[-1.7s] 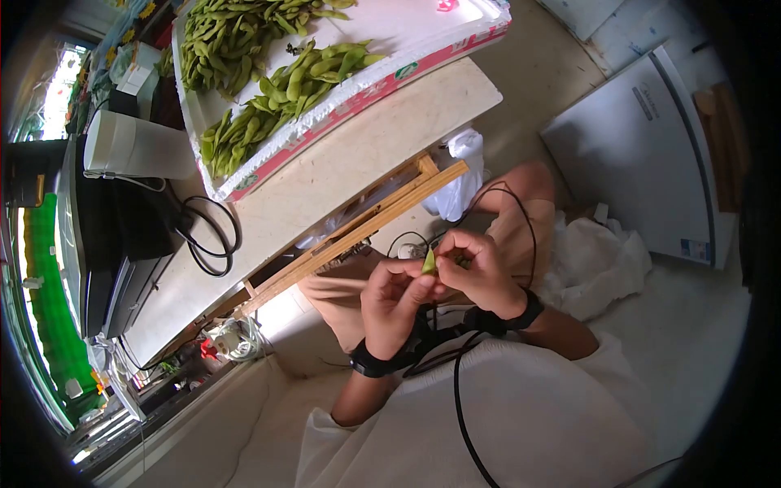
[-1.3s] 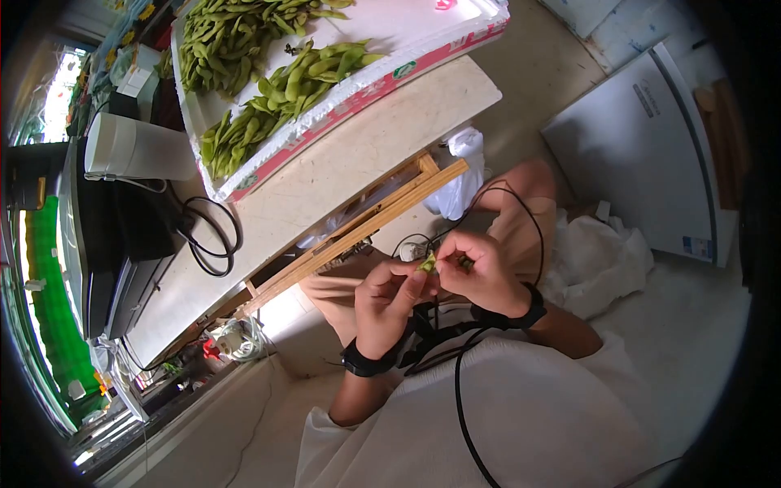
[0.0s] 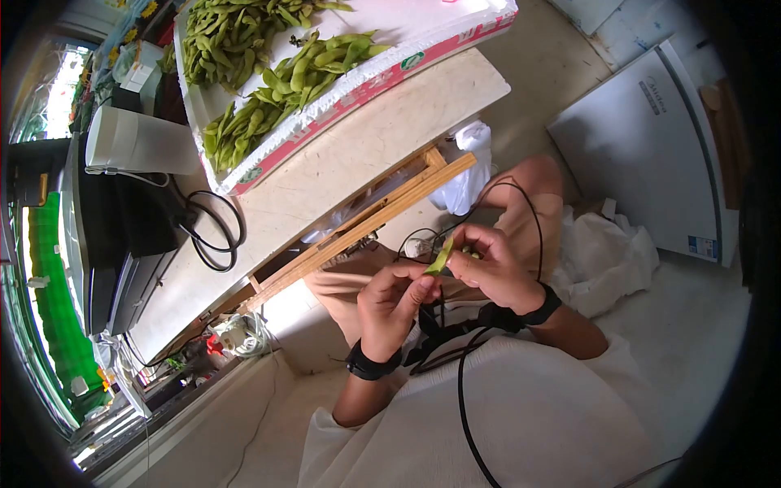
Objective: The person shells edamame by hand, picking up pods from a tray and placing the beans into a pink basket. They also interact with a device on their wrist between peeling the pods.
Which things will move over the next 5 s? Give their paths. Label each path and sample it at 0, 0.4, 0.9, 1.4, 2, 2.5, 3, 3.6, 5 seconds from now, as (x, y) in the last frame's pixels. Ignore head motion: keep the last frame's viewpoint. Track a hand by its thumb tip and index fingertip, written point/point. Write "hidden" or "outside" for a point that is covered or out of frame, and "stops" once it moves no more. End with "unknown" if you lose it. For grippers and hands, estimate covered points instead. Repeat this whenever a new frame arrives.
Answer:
green edamame pod: (441, 257) (438, 260) (439, 257) (432, 255) (438, 261) (458, 167) hidden hidden hidden
handful of shelled edamame beans: (472, 254) (465, 263) (466, 261) (471, 259) (478, 256) hidden hidden hidden (485, 305)
left hand: (425, 279)/(425, 264) (417, 278)/(419, 273) (432, 278)/(423, 270) (415, 270)/(419, 268) (422, 281)/(421, 269) (392, 377)/(382, 332) (342, 400)/(343, 366) (269, 398)/(263, 378) (442, 318)/(448, 306)
right hand: (449, 257)/(446, 256) (442, 273)/(437, 271) (443, 268)/(444, 266) (437, 267)/(435, 272) (447, 262)/(450, 263) (469, 168)/(473, 169) (336, 9)/(374, 15) (340, 9)/(340, 8) (459, 317)/(455, 306)

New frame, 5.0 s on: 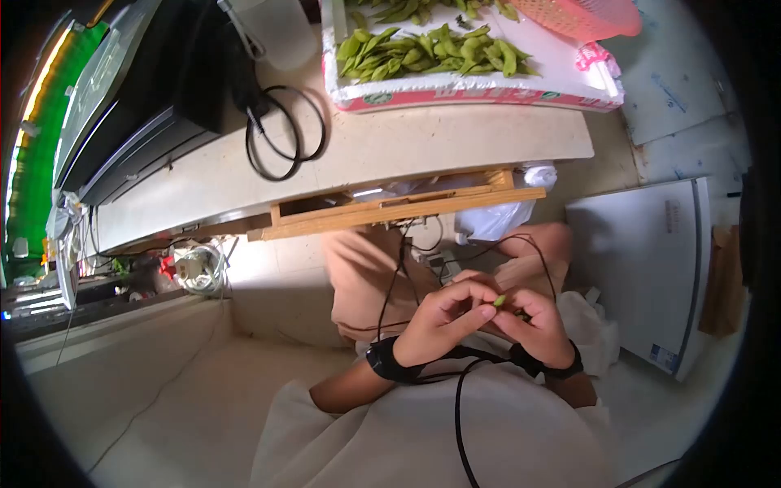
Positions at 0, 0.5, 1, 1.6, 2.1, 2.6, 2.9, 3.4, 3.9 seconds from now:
green edamame pod: (499, 301) (504, 304) (492, 316) (371, 320) (336, 295) hidden hidden hidden (278, 273)
handful of shelled edamame beans: (522, 315) hidden hidden (390, 307) (343, 279) hidden hidden hidden hidden
left hand: (489, 313)/(497, 304) (494, 320)/(486, 314) (476, 330)/(472, 329) (310, 321)/(314, 318) (296, 254)/(301, 253) (305, 239)/(306, 238) (311, 236)/(312, 237) (314, 232)/(315, 234) (278, 241)/(279, 239)
right hand: (495, 320)/(494, 309) (510, 309)/(507, 310) (493, 314)/(495, 322) (377, 315)/(378, 314) (337, 290)/(335, 287) (257, 290)/(257, 288) (256, 274)/(256, 273) (269, 248)/(269, 248) (278, 270)/(278, 269)

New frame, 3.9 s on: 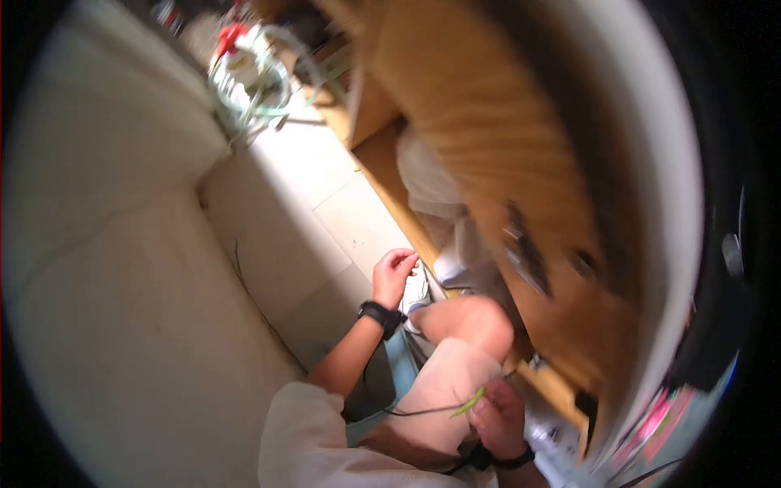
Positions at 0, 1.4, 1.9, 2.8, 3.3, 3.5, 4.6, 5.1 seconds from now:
green edamame pod: (470, 403) outside outside outside outside outside outside outside
left hand: (414, 261)/(414, 257) outside outside outside outside outside outside outside
right hand: (479, 406)/(480, 405) outside outside outside outside outside outside outside

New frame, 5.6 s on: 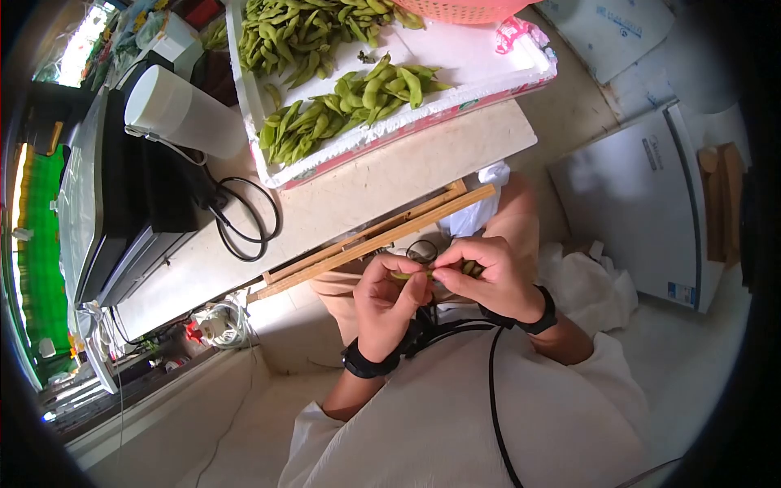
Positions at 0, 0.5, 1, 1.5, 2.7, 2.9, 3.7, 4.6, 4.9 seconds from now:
green edamame pod: (412, 276) (419, 286) (433, 288) (447, 281) (438, 269) (432, 271) (433, 269) stops
left hand: (420, 277)/(418, 269) (433, 291)/(429, 283) (434, 292)/(431, 278) (432, 291)/(429, 286) (429, 280)/(428, 265) (429, 279)/(428, 262) (426, 279)/(427, 265) (438, 272)/(433, 259) (435, 270)/(430, 257)
right hand: (442, 276)/(442, 267) (448, 291)/(452, 284) (445, 283)/(449, 286) (441, 297)/(451, 280) (454, 261)/(447, 265) (449, 268)/(445, 268) (443, 280)/(443, 267) (462, 249)/(451, 255) (463, 259)/(451, 256)

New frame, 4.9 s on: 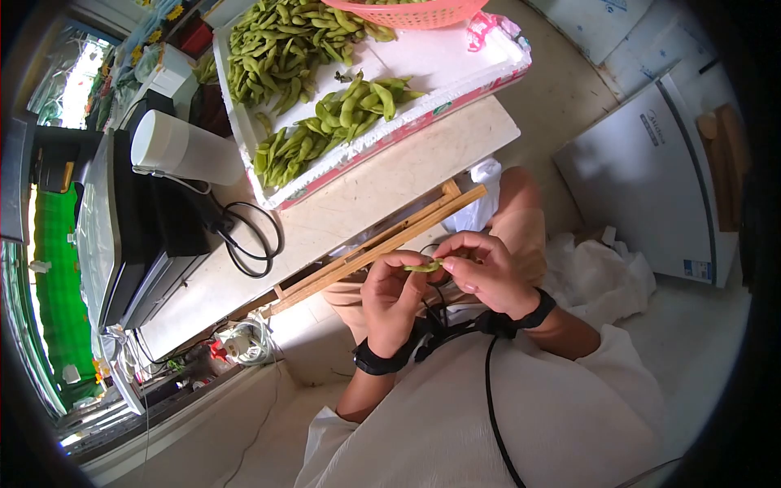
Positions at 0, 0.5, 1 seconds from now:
right hand: (450, 259)/(440, 258) (442, 279)/(441, 266) (451, 268)/(451, 262)

